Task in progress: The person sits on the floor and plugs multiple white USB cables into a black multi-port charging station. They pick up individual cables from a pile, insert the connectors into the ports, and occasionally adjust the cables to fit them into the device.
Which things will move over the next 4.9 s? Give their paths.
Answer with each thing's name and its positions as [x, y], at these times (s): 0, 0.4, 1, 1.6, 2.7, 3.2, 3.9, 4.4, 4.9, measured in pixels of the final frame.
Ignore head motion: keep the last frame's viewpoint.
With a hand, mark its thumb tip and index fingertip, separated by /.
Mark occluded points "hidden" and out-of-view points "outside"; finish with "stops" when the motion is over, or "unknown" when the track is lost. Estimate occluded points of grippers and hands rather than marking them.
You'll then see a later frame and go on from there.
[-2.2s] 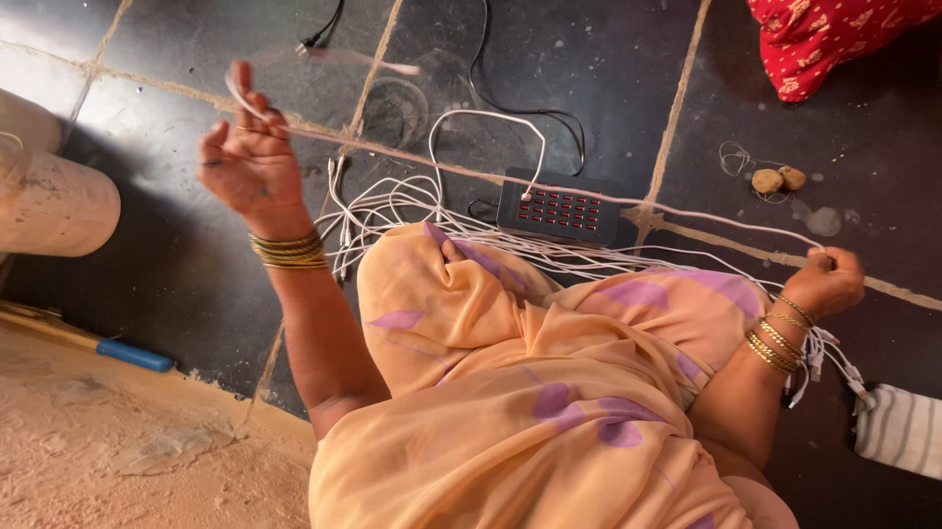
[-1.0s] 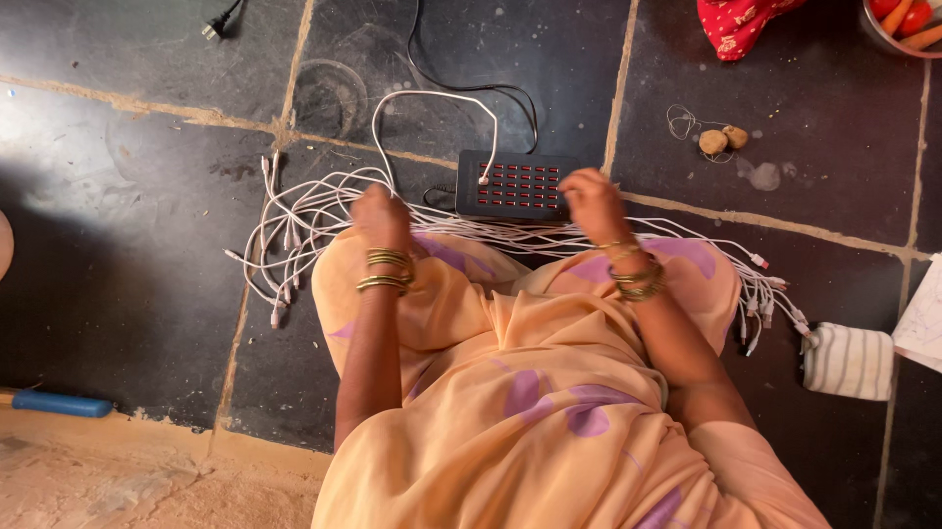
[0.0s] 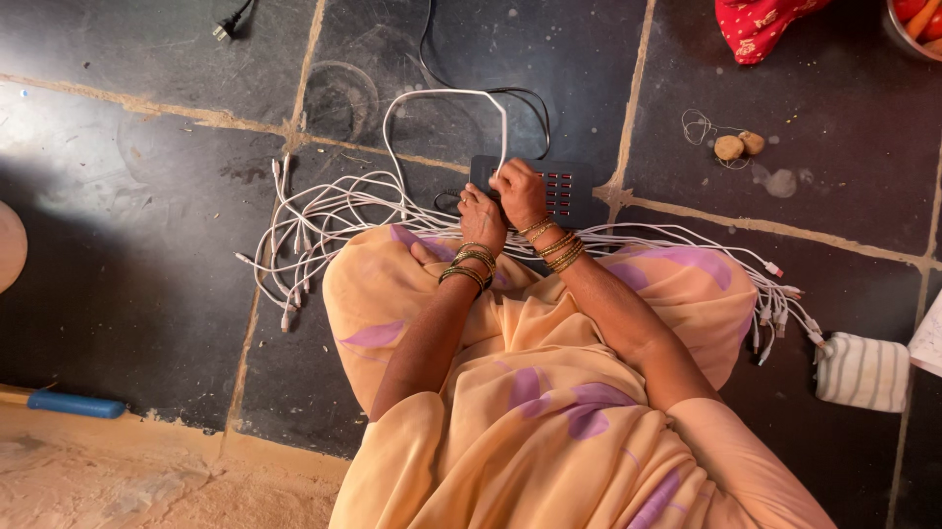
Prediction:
white USB cable: [400, 176] [412, 160] [419, 164] [441, 182] [494, 234] hidden hidden hidden hidden
left hand: [501, 215]/[465, 182] [511, 216]/[465, 183] [490, 216]/[501, 214] [282, 161]/[298, 167] [243, 241]/[245, 245] [388, 191]/[388, 183] [404, 200]/[404, 197] [395, 197]/[393, 195] [510, 264]/[521, 236]
right hand: [491, 175]/[501, 180] [518, 170]/[516, 169] [526, 285]/[520, 281] [691, 219]/[687, 216] [776, 246]/[770, 249] [755, 243]/[757, 238] [600, 232]/[589, 221] [573, 230]/[568, 232] [559, 262]/[552, 254]

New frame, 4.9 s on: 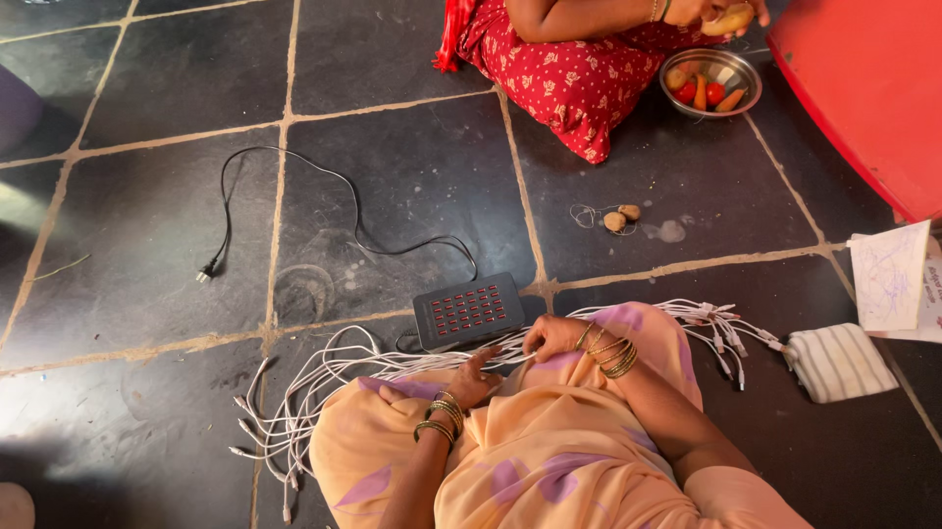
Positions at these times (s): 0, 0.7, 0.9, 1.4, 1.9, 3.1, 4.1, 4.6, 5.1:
white USB cable: [503, 354] [495, 345] [495, 345] [503, 333] [496, 351] [414, 377] [451, 365] [459, 414] [398, 358]
left hand: [497, 378]/[498, 349] [492, 362]/[484, 363] [477, 359]/[469, 359] [404, 355]/[403, 347] [272, 378]/[254, 391] [219, 465]/[207, 456] [439, 383]/[436, 366] [519, 401]/[521, 365] [434, 325]/[434, 323]
right hand: [539, 360]/[530, 355] [672, 255]/[665, 250] [735, 258]/[730, 255] [750, 271]/[742, 262] [761, 280]/[745, 269] [688, 260]/[682, 254] [512, 344]/[503, 335] [494, 356]/[481, 340] [507, 309]/[511, 314]

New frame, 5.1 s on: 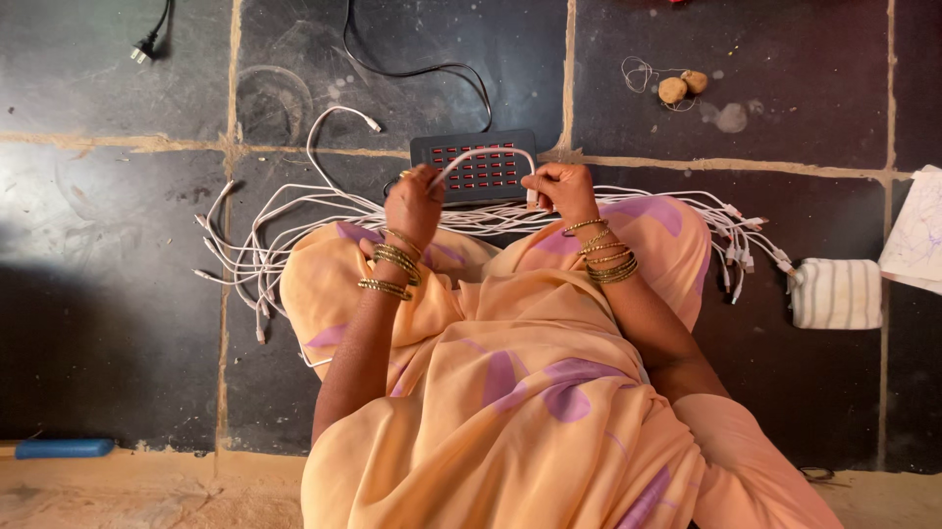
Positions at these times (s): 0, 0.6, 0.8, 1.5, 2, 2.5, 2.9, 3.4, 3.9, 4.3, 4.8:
white USB cable: [390, 213] [337, 180] [325, 173] [335, 172] [336, 172] [338, 172] [336, 175] [336, 174] [331, 176] stops
left hand: [437, 183]/[437, 180] [376, 163]/[358, 122] [383, 188]/[363, 134] [424, 203]/[416, 193] stops
right hand: [525, 179]/[527, 185] [521, 152]/[520, 154] [522, 152]/[521, 157] [521, 162]/[519, 160] [517, 165]/[517, 163] [517, 166]/[517, 164] [518, 165]/[518, 161] [515, 165]/[516, 164] [512, 167]/[512, 165] [513, 166]/[514, 165] [569, 170]/[565, 174]

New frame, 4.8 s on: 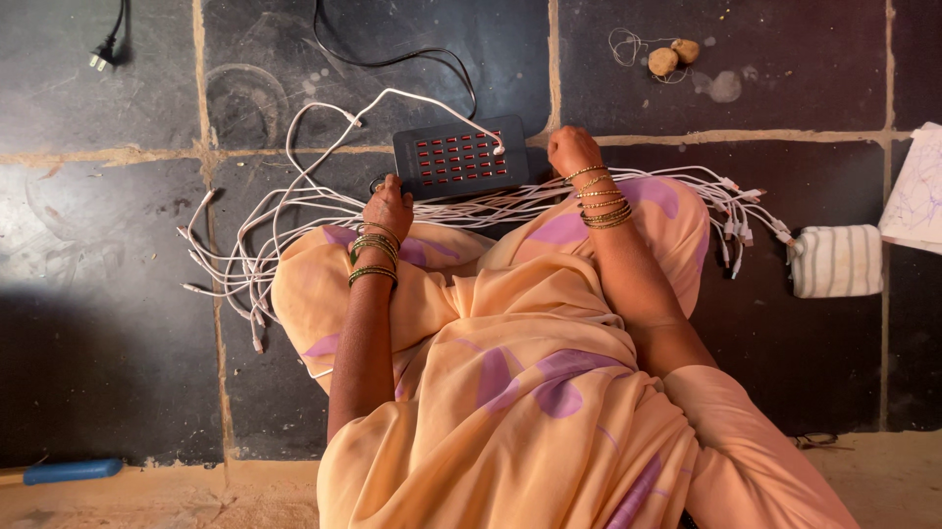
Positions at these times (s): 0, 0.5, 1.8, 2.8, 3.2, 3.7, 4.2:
white USB cable: hidden hidden [471, 212] [319, 186] [349, 199] [326, 137] [331, 136]
left hand: [407, 195]/[397, 183] [406, 194]/[396, 186] [466, 225]/[456, 202] [309, 243]/[290, 222] [447, 206]/[453, 177] [363, 163]/[369, 152] [369, 167]/[374, 155]
right hand: [553, 148]/[549, 152] [548, 196]/[548, 188] [539, 198]/[535, 190] [541, 141]/[524, 161] [475, 252]/[474, 254] [495, 195]/[459, 210] [499, 178]/[461, 203]

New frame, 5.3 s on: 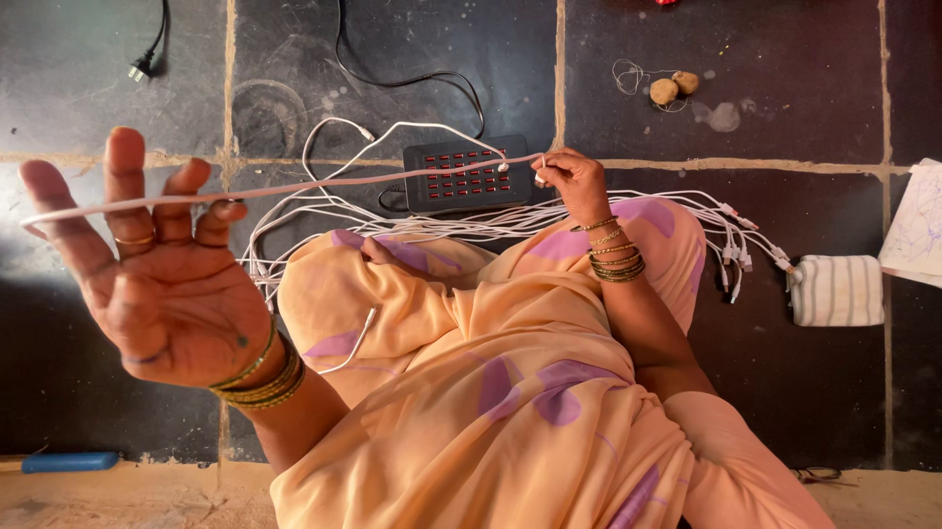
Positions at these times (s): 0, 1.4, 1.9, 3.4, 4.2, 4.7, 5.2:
white USB cable: [191, 198] [275, 182] [299, 147] [360, 164] [361, 189] stops
white USB cable: hidden hidden hidden hidden [469, 221] [455, 216] [377, 181]
left hand: [127, 277]/[35, 159] [310, 200]/[284, 166] [314, 164]/[295, 145] [384, 155]/[382, 157] [414, 197]/[420, 198] [445, 227]/[442, 219] [294, 214]/[283, 206]
right hand: [539, 168]/[536, 165] [515, 185]/[517, 175] [512, 182]/[516, 180] [554, 195]/[550, 190] [538, 231]/[537, 227] [541, 204]/[543, 199] [607, 152]/[604, 155]

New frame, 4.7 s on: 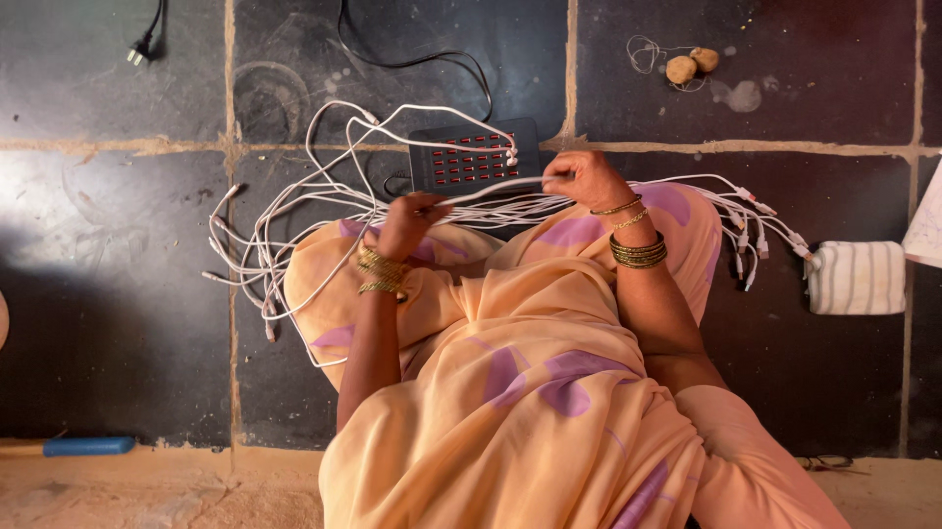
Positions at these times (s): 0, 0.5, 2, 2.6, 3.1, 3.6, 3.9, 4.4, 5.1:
white USB cable: [456, 200] [376, 165] [337, 148] [251, 290] [255, 252] [275, 245] [276, 243] [275, 205] [315, 132]
left hand: [447, 211]/[443, 203] [291, 201]/[279, 192] [232, 234]/[226, 231] [73, 451]/[82, 444] [189, 328]/[176, 332] [197, 317]/[186, 320] [201, 309]/[192, 314] [165, 249]/[162, 250] [246, 156]/[186, 116]
right hand: [545, 187]/[547, 182] [614, 133]/[611, 137] [543, 168]/[531, 172] [547, 170]/[540, 168] [526, 166]/[527, 160] [516, 169]/[513, 163] [516, 169]/[514, 164] [516, 169]/[516, 166] [526, 169]/[529, 163]

